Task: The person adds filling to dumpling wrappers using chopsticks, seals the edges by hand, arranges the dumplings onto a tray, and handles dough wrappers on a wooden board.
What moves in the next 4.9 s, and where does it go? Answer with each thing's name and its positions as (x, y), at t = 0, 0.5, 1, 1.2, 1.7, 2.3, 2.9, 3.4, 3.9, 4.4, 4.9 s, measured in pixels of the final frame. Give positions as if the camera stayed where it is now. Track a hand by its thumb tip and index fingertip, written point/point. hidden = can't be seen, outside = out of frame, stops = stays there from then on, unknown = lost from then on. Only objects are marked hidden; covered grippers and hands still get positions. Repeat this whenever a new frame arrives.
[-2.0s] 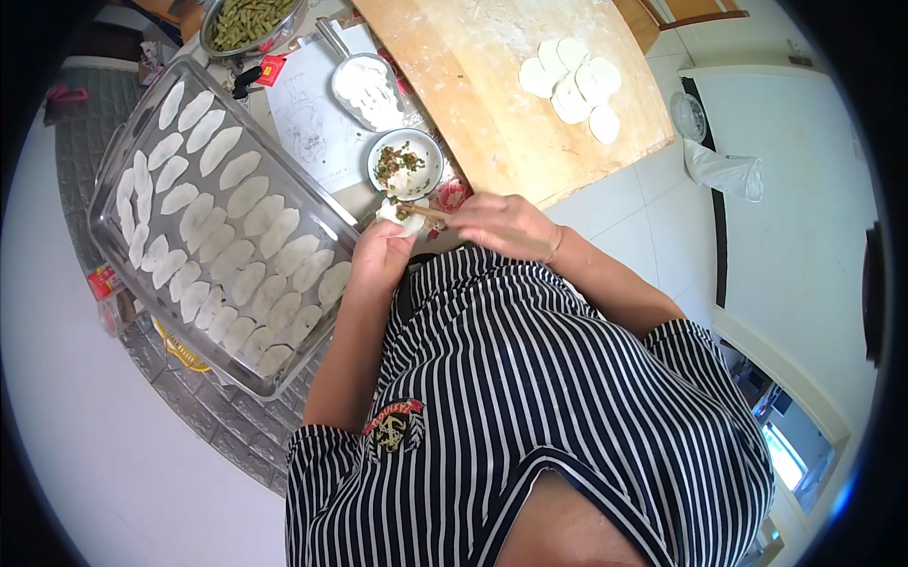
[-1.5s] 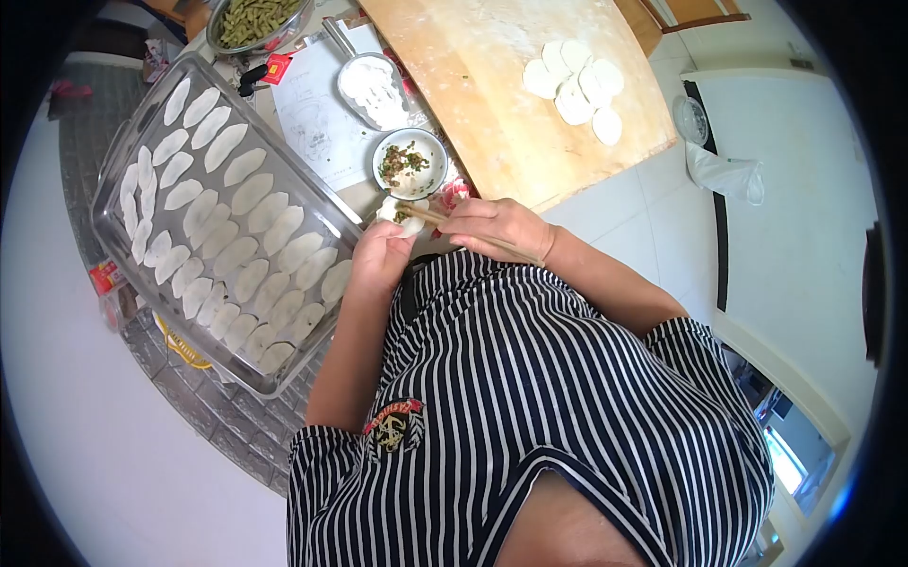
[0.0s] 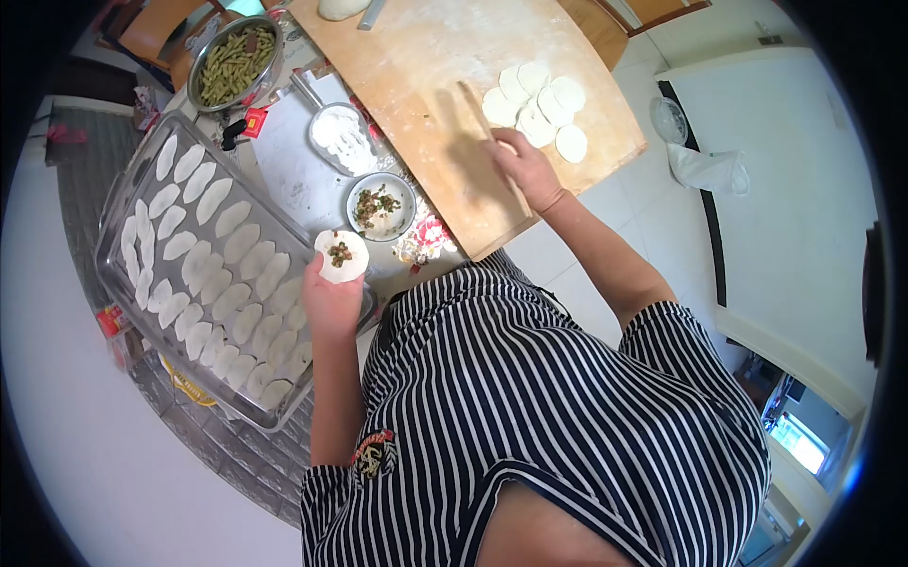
pair of wooden chopsticks: (492, 145) (532, 142) stops
round white dumpling wrapper: (340, 255) (360, 240) (408, 229) (412, 240) (406, 275) (373, 285) (371, 290) (354, 252) (355, 245) (348, 246) (191, 207)
left hand: (318, 254)/(330, 234) (339, 237)/(353, 216) (353, 208)/(407, 194) (372, 231)/(408, 202) (410, 283)/(395, 232) (315, 288)/(371, 254) (309, 281)/(361, 263) (278, 253)/(324, 214) (334, 252)/(339, 210) (275, 261)/(322, 221) (168, 227)/(177, 210)
right hand: (490, 159)/(488, 140) (532, 157)/(526, 131) (440, 269)/(421, 253) (432, 276)/(417, 262) (389, 293)/(394, 276) (385, 384)/(295, 210) (337, 292)/(292, 264) (339, 279)/(324, 248) (350, 255)/(345, 256) (347, 244)/(345, 257) (391, 222)/(383, 215)

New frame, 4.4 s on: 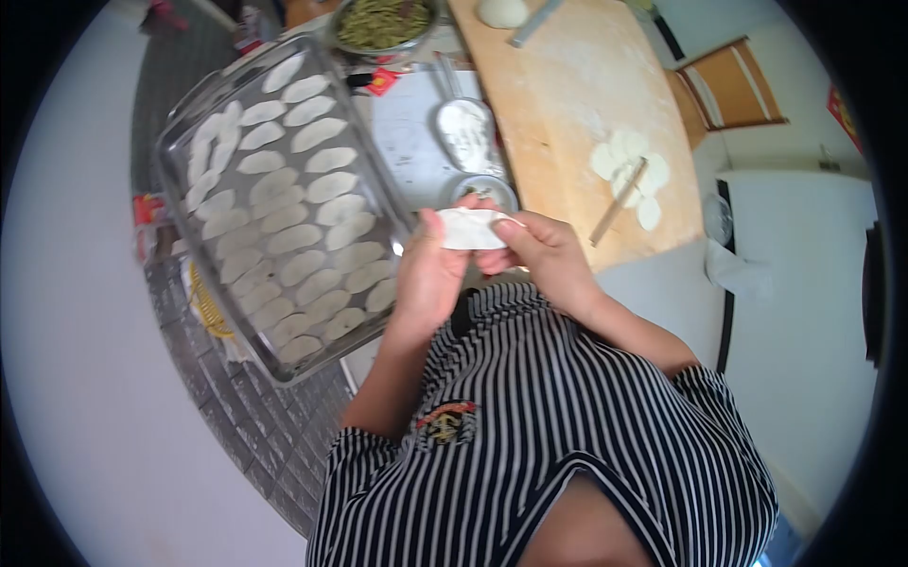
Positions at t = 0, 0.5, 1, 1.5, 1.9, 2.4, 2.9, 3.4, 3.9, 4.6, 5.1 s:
pair of wooden chopsticks: (619, 201) (619, 201) (619, 201) (626, 206) (646, 209) (655, 181) (585, 153) (562, 203) (533, 229) (536, 271) (556, 277)
round white dumpling wrapper: (472, 228) (306, 129) (263, 87) stops
round white dumpling wrapper: (603, 160) (603, 160) (603, 160) (603, 160) (607, 163) (607, 180) (458, 275) (456, 264) (456, 248) (469, 243) (452, 246)
left hand: (420, 209)/(473, 194) (286, 132)/(300, 121) (382, 139)/(365, 127) (573, 179)/(571, 172) (611, 157)/(600, 142) (606, 185)/(605, 177) (459, 270)/(450, 257) (450, 258)/(453, 249) (455, 248)/(457, 230) (466, 245)/(470, 226) (449, 256)/(451, 232)
right hand: (499, 223)/(482, 234) (522, 222)/(509, 214) (629, 199)/(636, 207) (624, 206)/(629, 211) (647, 221)/(644, 226) (665, 194)/(653, 180) (584, 172)/(557, 175) (535, 195)/(528, 198) (517, 222)/(506, 212) (521, 264)/(512, 250) (547, 277)/(535, 267)

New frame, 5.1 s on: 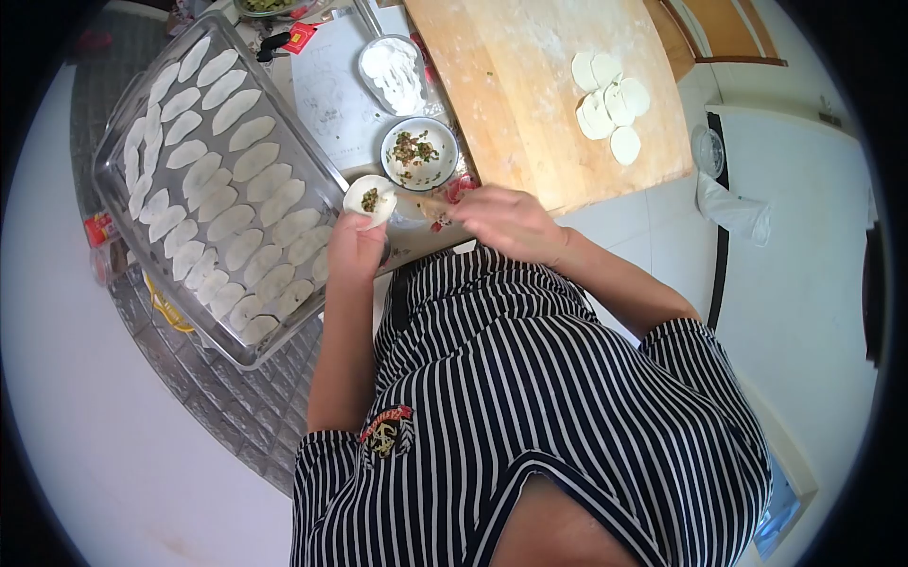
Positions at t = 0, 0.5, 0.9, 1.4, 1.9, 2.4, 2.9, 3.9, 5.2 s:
pair of wooden chopsticks: (482, 227) (455, 170) (528, 136) (618, 142) (603, 111) stops
round white dumpling wrapper: (370, 201) (420, 196) (522, 184) (636, 205) (579, 182) (573, 152) (627, 175) (587, 168) (455, 157)
left hand: (364, 214)/(367, 186) (363, 179)/(417, 154) (552, 201)/(530, 149) (661, 217)/(641, 149) (564, 166)/(588, 162) (564, 140)/(590, 143) (636, 155)/(641, 143) (584, 152)/(587, 146) (436, 154)/(445, 124)
right hand: (470, 228)/(454, 217) (473, 200)/(449, 192) (543, 187)/(543, 160) (668, 202)/(674, 189) (615, 117)/(603, 90) (635, 120)/(625, 100) (652, 154)/(590, 137) (595, 185)/(562, 180) (478, 158)/(456, 163)

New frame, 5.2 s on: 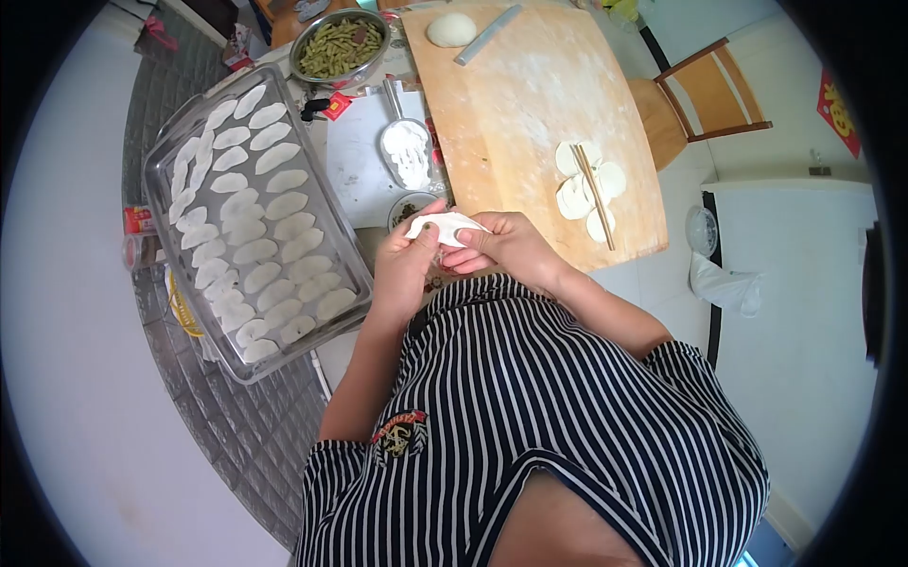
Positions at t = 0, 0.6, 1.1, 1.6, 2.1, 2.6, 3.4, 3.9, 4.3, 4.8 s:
pair of wooden chopsticks: (593, 196) (593, 196) (593, 196) (595, 186) (595, 191) (633, 213) (585, 221) (457, 223) (442, 240) (462, 236)
round white dumpling wrapper: (445, 228) (358, 229) (203, 210) stops
round white dumpling wrapper: (567, 157) (567, 157) (567, 157) (567, 157) (567, 157) (570, 159) (426, 210) (383, 293) (400, 276) (410, 266)
left hand: (431, 224)/(442, 203) (323, 222)/(349, 215) (207, 205)/(214, 200) (420, 215)/(419, 205) (560, 174)/(555, 172) (586, 150)/(579, 138) (414, 206)/(428, 194) (378, 289)/(383, 275) (401, 273)/(402, 262) (411, 267)/(410, 251)
right hand: (460, 230)/(446, 232) (403, 241)/(395, 245) (456, 234)/(446, 235) (605, 210)/(617, 204) (607, 212)/(613, 213) (639, 241)/(641, 242) (588, 245)/(574, 198) (432, 225)/(429, 224) (432, 241)/(425, 235) (449, 236)/(444, 234)

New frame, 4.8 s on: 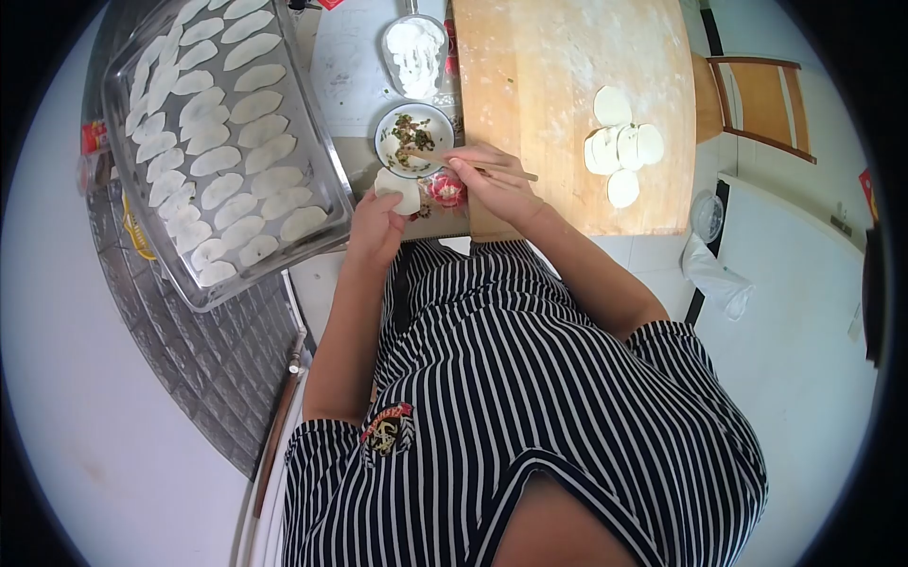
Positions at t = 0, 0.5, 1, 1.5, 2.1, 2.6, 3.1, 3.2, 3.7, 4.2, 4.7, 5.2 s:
pair of wooden chopsticks: (471, 164) (486, 229) (478, 176) (477, 202) (473, 225) (490, 197) (483, 161) (495, 163) stops
round white dumpling wrapper: (397, 191) (408, 194) (407, 197) (404, 194) (394, 190) (364, 195) (399, 172) (412, 165) (507, 182) (550, 203) (588, 281) (630, 279)
left hand: (398, 193)/(400, 172) (409, 200)/(408, 176) (407, 208)/(404, 183) (403, 203)/(403, 176) (393, 200)/(396, 166) (349, 205)/(353, 179) (363, 157)/(387, 135) (376, 149)/(401, 127) (514, 174)/(513, 143) (547, 227)/(556, 183) (590, 314)/(582, 211) (559, 224)/(608, 216)
right hand: (456, 162)/(449, 158) (470, 231)/(458, 218) (466, 175)/(461, 170) (455, 191)/(449, 183) (449, 218)/(444, 206) (483, 212)/(468, 194) (499, 176)/(477, 171) (503, 179)/(480, 171) (528, 212)/(529, 201) (544, 206)/(557, 189) (612, 257)/(626, 244) (604, 277)/(533, 156)

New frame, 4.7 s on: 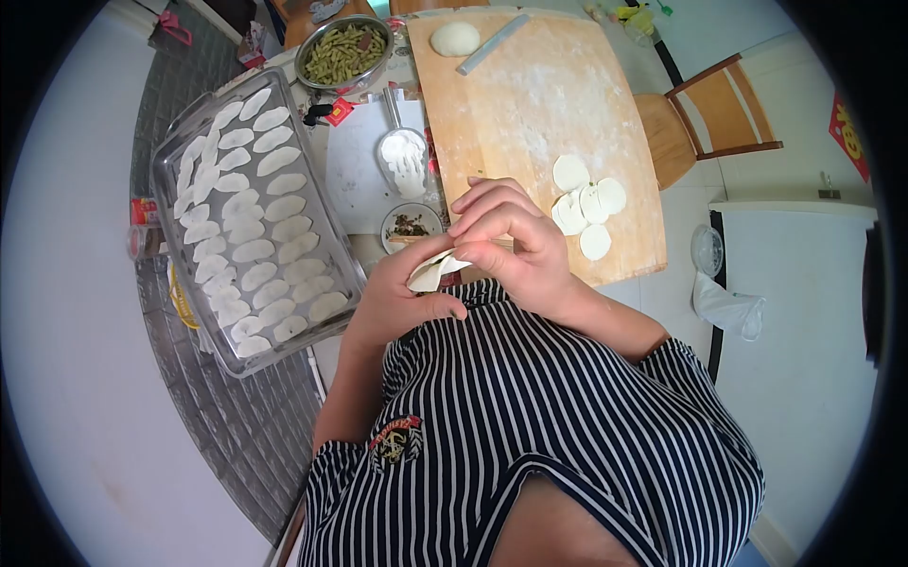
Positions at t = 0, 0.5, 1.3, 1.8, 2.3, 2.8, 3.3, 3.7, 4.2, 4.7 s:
pair of wooden chopsticks: (418, 238) (418, 238) (418, 238) (418, 238) (418, 238) (418, 238) (418, 238) (418, 238) (418, 238) (456, 237)
round white dumpling wrapper: (440, 268) (468, 263) (444, 252) (422, 250) (343, 238) (181, 155) stops
round white dumpling wrapper: (611, 196) (611, 196) (611, 196) (611, 196) (611, 196) (611, 196) (609, 201) (590, 187) (491, 256) (389, 272)
left hand: (467, 298)/(458, 242) (418, 243)/(469, 239) (416, 235)/(438, 216) (422, 243)/(434, 226) (331, 232)/(348, 226) (191, 174)/(196, 169) (370, 235)/(373, 222) (498, 241)/(487, 200) (504, 246)/(509, 221) (375, 266)/(382, 243)
right hand: (456, 254)/(462, 244) (441, 260)/(408, 215) (436, 258)/(417, 237) (433, 246)/(414, 258) (429, 230)/(420, 237) (491, 220)/(488, 225) (620, 196)/(626, 206) (611, 190)/(615, 189) (521, 254)/(528, 248) (477, 252)/(483, 233)

